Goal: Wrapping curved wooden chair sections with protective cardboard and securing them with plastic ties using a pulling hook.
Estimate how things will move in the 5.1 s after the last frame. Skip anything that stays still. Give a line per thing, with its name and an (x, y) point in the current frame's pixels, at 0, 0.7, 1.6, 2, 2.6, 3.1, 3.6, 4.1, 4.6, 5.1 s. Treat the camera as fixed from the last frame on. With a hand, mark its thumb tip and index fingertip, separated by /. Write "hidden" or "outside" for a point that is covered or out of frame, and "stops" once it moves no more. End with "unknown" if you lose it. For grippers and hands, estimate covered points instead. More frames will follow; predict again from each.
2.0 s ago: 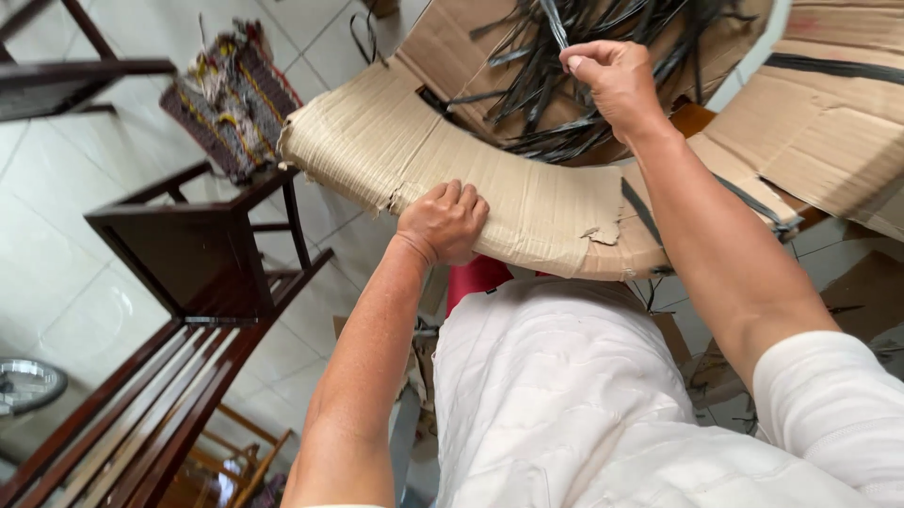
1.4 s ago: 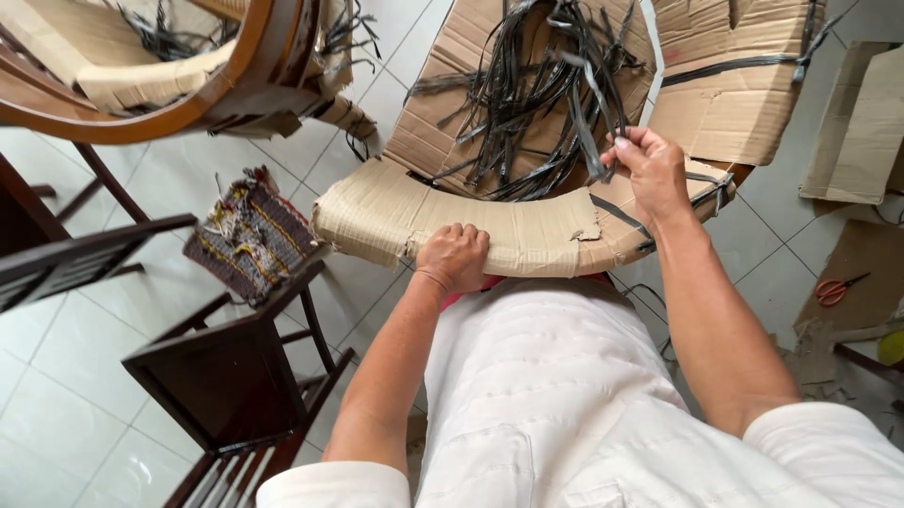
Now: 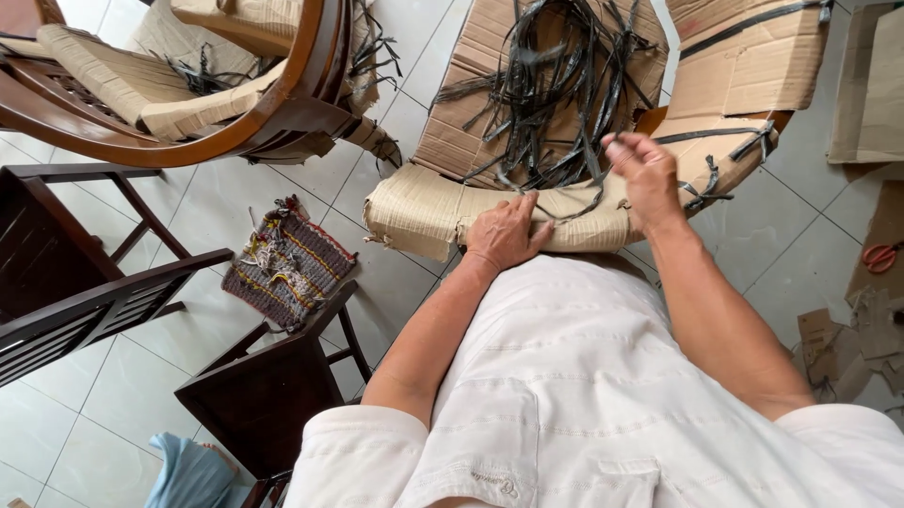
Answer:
black plastic tie strip: (596, 190) (655, 155) (586, 190) (575, 184) (556, 203) (565, 212) (563, 211) (553, 210) (532, 181) (545, 197)
left hand: (553, 227)/(537, 193) (550, 226)/(534, 201) (549, 223)/(535, 201) (550, 225)/(536, 201) (561, 225)/(557, 205) (559, 231)/(564, 201) (557, 234)/(559, 206) (560, 224)/(554, 221) (547, 189)/(547, 185) (540, 204)/(547, 168)
right hand: (609, 144)/(608, 134) (663, 143)/(657, 138) (606, 191)/(599, 187) (599, 199)/(594, 196) (567, 210)/(561, 209) (578, 221)/(575, 219) (572, 224)/(573, 220) (561, 219)/(561, 212) (540, 214)/(542, 174) (546, 207)/(551, 213)

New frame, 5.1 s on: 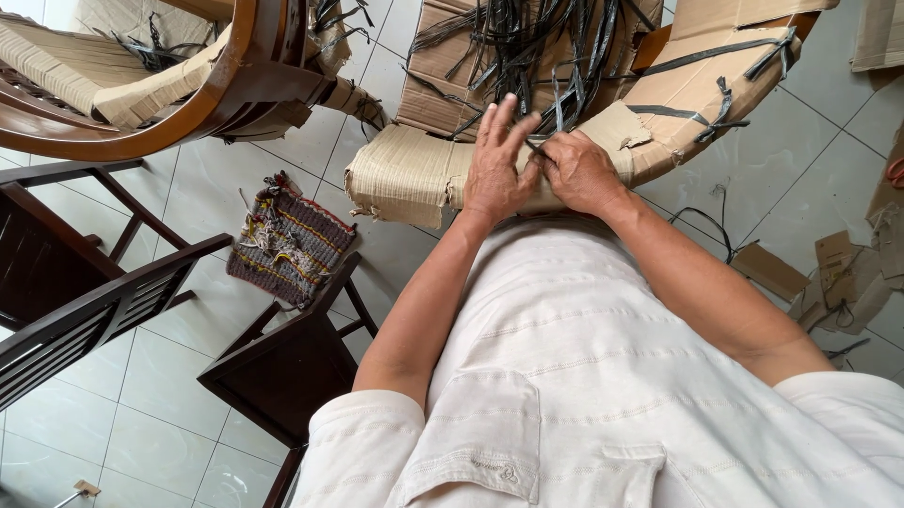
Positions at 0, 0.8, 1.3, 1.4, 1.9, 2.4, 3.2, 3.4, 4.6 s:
black plastic tie strip: (538, 148) (512, 146) (517, 142) (517, 142) (521, 140) (509, 144) (493, 121) (508, 143) (527, 128)
left hand: (532, 157)/(537, 116) (492, 113)/(455, 97) (501, 134)/(503, 126) (507, 137)/(508, 120) (514, 125)/(519, 117) (515, 150)/(517, 149) (495, 115)/(468, 89) (493, 119)/(500, 92) (533, 130)/(536, 135)
right hand: (540, 159)/(546, 165) (537, 163)/(533, 164) (536, 157)/(532, 157) (536, 157)/(532, 156) (537, 158)/(531, 153) (561, 135)/(567, 90) (565, 136)/(568, 98) (562, 138)/(562, 101) (594, 126)/(588, 99)

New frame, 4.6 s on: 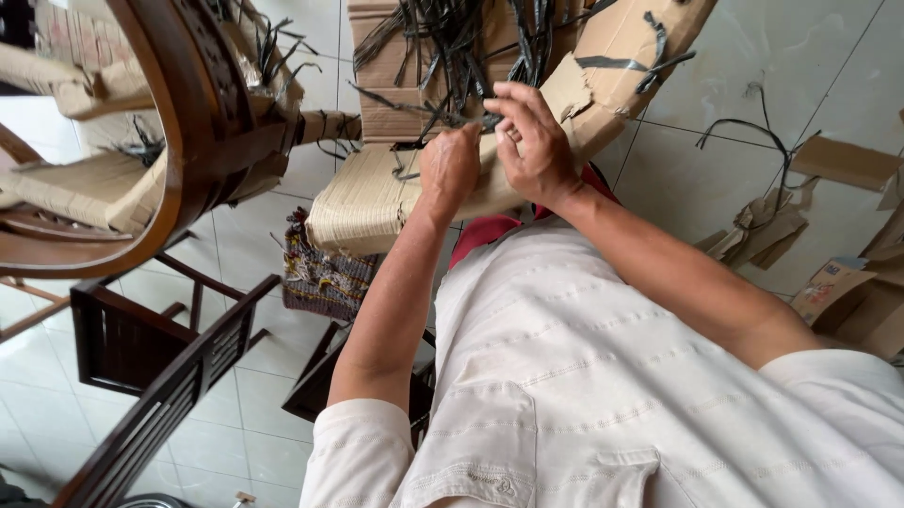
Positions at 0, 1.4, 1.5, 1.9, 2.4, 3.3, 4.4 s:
black plastic tie strip: (466, 130) (500, 138) (502, 146) (491, 165) (466, 163) (442, 167) (396, 221)
left hand: (472, 130)/(479, 132) (493, 121)/(496, 128) (504, 123)/(509, 130) (503, 133)/(510, 139) (496, 100)/(516, 92) (470, 94)/(465, 79) (427, 124)/(416, 129)
right hand: (505, 129)/(488, 105) (656, 149)/(643, 143) (647, 148)/(636, 144) (592, 162)/(585, 161) (593, 233)/(590, 226) (519, 160)/(516, 149) (535, 240)/(531, 245)

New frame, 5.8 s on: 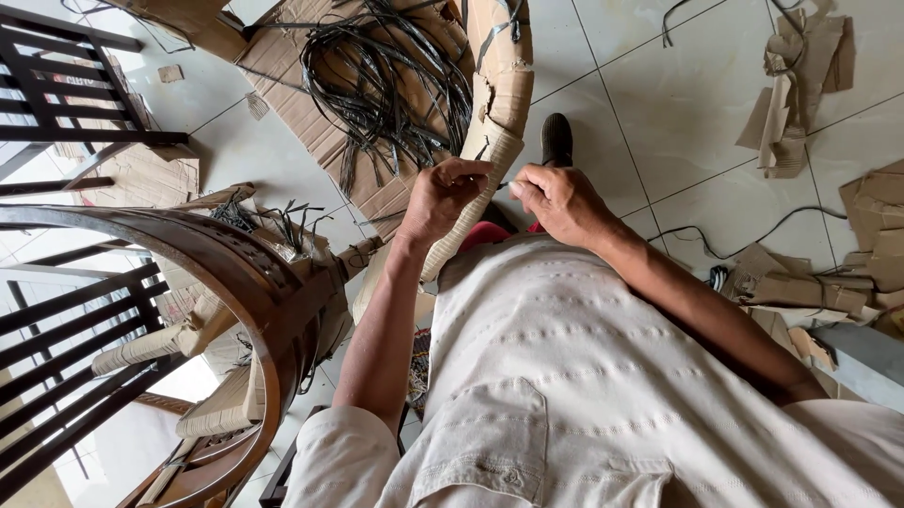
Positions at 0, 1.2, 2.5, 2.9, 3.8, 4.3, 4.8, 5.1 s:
black plastic tie strip: (497, 185) (492, 158) (472, 167) (472, 166) (491, 153) (480, 174) (489, 187) (497, 185)
left hand: (492, 183)/(494, 165) (503, 160)/(500, 170) (468, 139)/(480, 171) (469, 143)/(477, 172) (485, 163)/(482, 165) (463, 182)/(458, 188) (460, 177)/(462, 191) (489, 181)/(485, 174)
right hand: (515, 181)/(520, 200) (502, 159)/(494, 157) (484, 180)/(480, 167) (481, 181)/(483, 176) (497, 151)/(499, 160) (508, 172)/(515, 180) (524, 181)/(532, 190) (515, 174)/(523, 187)

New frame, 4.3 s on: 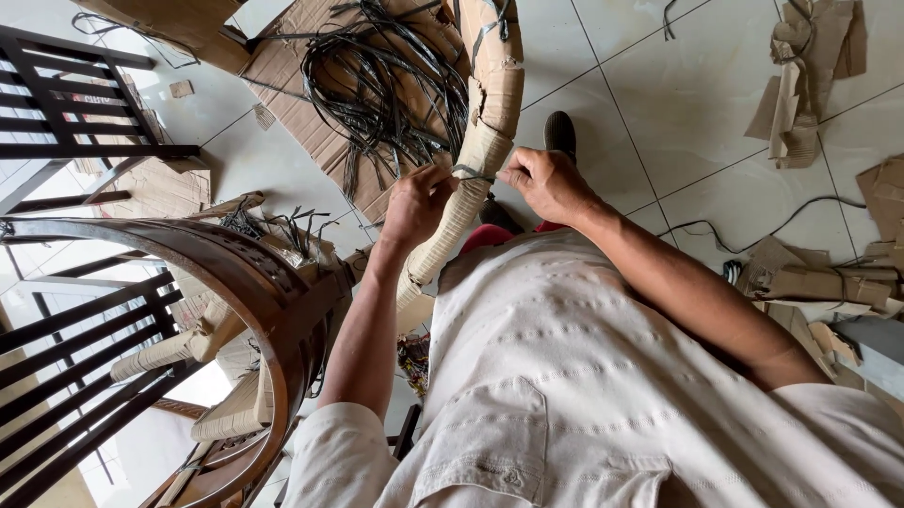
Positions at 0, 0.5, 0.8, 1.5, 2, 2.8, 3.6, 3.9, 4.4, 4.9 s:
black plastic tie strip: (475, 174) (483, 186) (491, 183) (474, 171) (474, 176) (479, 184) (479, 183) (484, 189) (483, 174) (466, 174)
left hand: (458, 182)/(453, 187) (452, 176)/(455, 190) (482, 179)/(478, 173) (478, 176)/(474, 184) (479, 171)/(469, 176) (475, 186)/(465, 171) (469, 184)/(468, 172) (470, 181)/(476, 176) (473, 179)/(481, 180) (469, 179)/(459, 163)
right hand: (502, 171)/(510, 179) (519, 179)/(528, 188) (508, 172)/(517, 184) (478, 171)/(476, 170) (485, 173)/(489, 185) (486, 184)/(486, 192) (486, 183)/(487, 191) (503, 153)/(493, 156) (476, 173)/(468, 170) (476, 183)/(475, 165)

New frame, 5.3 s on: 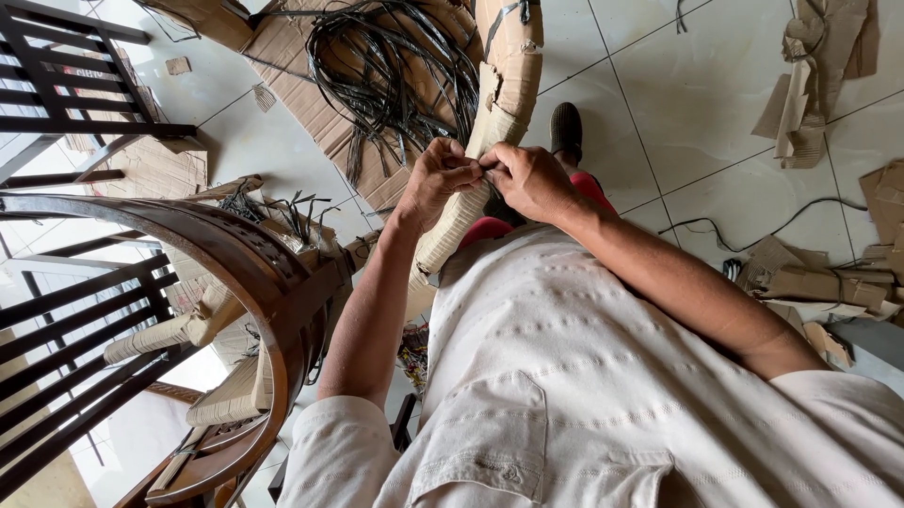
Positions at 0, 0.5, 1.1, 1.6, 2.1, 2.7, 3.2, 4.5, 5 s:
black plastic tie strip: (482, 167) (478, 171) (476, 169) (479, 164) (489, 165) (448, 170) (483, 154) (492, 151) (467, 143)
left hand: (483, 170)/(463, 152) (469, 181)/(458, 154) (475, 169)/(477, 170) (454, 153)/(455, 162) (454, 151)/(455, 159) (461, 160)/(464, 163) (478, 155)/(479, 162) stops
right hand: (492, 172)/(485, 166) (487, 167)/(486, 166) (491, 178)/(484, 171) (491, 159)/(486, 159) (506, 125)/(504, 138) (444, 167)/(449, 175) (512, 128)/(515, 136) (523, 126)/(526, 129) (445, 125)/(449, 131)

